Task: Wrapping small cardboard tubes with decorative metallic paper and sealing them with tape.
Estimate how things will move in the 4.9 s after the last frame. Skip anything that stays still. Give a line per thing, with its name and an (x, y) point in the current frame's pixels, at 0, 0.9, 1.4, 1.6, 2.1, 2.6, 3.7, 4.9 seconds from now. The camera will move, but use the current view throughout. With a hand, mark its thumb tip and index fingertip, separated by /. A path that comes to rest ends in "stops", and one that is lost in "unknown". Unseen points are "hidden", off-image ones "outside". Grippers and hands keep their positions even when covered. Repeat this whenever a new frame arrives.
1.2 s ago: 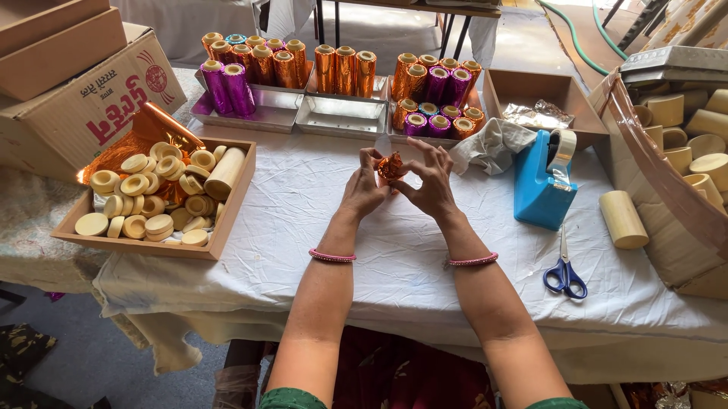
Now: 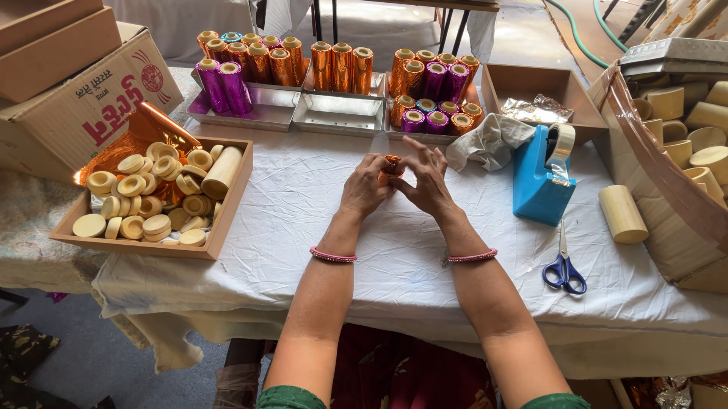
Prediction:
left hand: (396, 188)/(388, 166) (390, 180)/(389, 166) (391, 181)/(390, 168) (390, 181)/(390, 167) (391, 179)/(393, 164) (397, 181)/(387, 167) (398, 187)/(397, 178) (407, 195)/(390, 162)
right hand: (389, 184)/(396, 174) (389, 184)/(394, 169) (388, 186)/(393, 167) (385, 184)/(392, 166) (386, 183)/(394, 170) (402, 179)/(397, 166) (406, 168)/(406, 168) (425, 167)/(426, 162)

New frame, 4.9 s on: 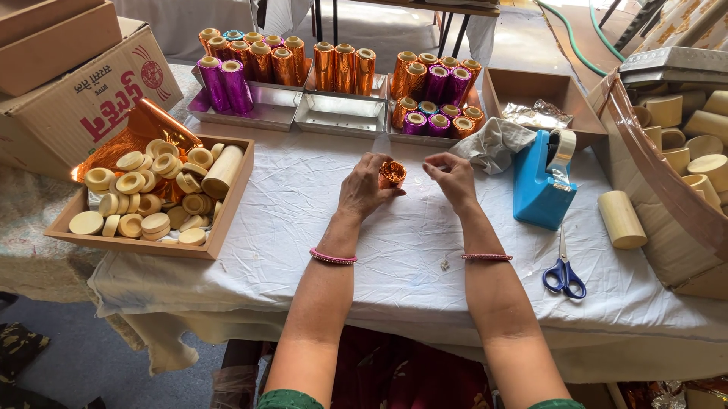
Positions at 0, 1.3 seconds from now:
right hand: (423, 166)/(425, 161) (392, 186)/(396, 179)

